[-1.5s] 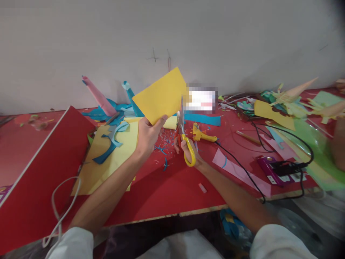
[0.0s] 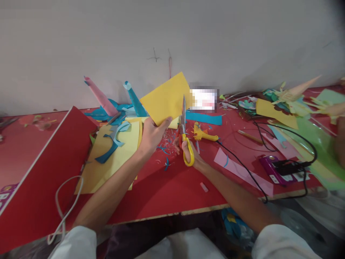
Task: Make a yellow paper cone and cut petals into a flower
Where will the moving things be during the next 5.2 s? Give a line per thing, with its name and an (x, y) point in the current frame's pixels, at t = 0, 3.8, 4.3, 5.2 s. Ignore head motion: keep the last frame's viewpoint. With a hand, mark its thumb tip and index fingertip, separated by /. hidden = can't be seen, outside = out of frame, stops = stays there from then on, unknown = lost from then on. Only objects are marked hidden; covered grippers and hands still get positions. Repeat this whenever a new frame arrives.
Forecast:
yellow paper piece: (167, 99) (161, 109) (160, 113) (155, 118)
left hand: (172, 118)/(165, 126) (162, 108)/(151, 116) (159, 111)/(147, 118) (152, 112)/(142, 118)
right hand: (183, 141)/(176, 145) (179, 140)/(181, 144) (178, 140)/(180, 144) (176, 143)/(183, 147)

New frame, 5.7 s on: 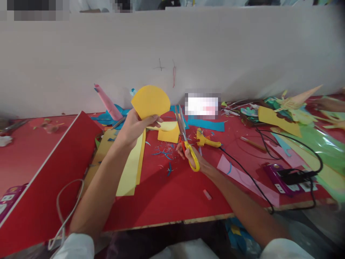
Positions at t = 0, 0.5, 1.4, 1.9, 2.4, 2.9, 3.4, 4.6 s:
yellow paper piece: (151, 102) (154, 103) (170, 117) (170, 117) (168, 115) (168, 114) (167, 110) (167, 108)
left hand: (161, 116)/(158, 114) (166, 115)/(161, 117) (182, 128)/(175, 124) (182, 128)/(177, 128) (179, 125)/(174, 127) (178, 127)/(173, 127) (170, 123)/(166, 125) (169, 120)/(161, 123)

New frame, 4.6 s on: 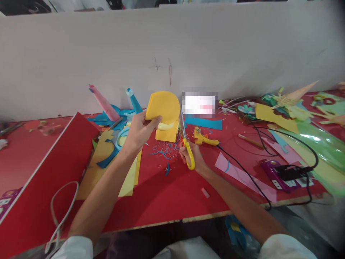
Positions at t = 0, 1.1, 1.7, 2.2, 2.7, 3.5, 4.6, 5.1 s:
yellow paper piece: (163, 107) (159, 107) (159, 107) (164, 110) (160, 111) stops
left hand: (165, 119)/(157, 123) (169, 122)/(162, 123) (165, 119)/(157, 123) (166, 121)/(162, 123) (167, 119)/(162, 120) (166, 119)/(162, 119) (168, 121)/(164, 125) (166, 120)/(163, 118)

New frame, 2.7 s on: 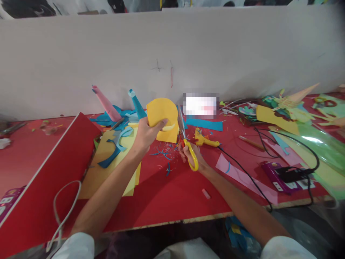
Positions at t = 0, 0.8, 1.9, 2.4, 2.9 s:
left hand: (169, 120)/(164, 121) (168, 120)/(164, 120) (170, 122)/(165, 126) (168, 121)/(164, 118) (163, 116)/(158, 113)

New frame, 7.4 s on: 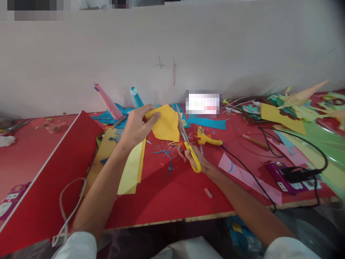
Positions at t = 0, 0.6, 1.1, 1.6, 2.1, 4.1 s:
yellow paper piece: (163, 120) (163, 115) (165, 104) (171, 108) (173, 111) (167, 111)
left hand: (160, 114)/(155, 119) (161, 110)/(156, 114) (174, 116)/(171, 114) (181, 119)/(176, 119) (183, 122)/(178, 121) (172, 124)/(168, 124)

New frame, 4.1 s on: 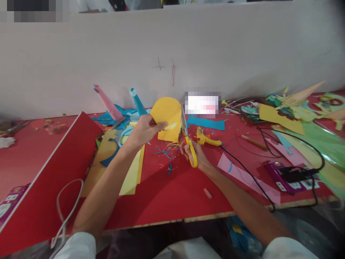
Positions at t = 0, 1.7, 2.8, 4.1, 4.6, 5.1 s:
yellow-handled scissors: (188, 140) (187, 142) (187, 143) (157, 167) stops
yellow paper piece: (166, 112) hidden (166, 109) (184, 127) (177, 135) (180, 132)
right hand: (183, 143)/(182, 149) (185, 147)/(179, 150) (184, 147)/(178, 151) (188, 131)/(188, 139) (190, 134)/(188, 143) (185, 137)/(186, 142)

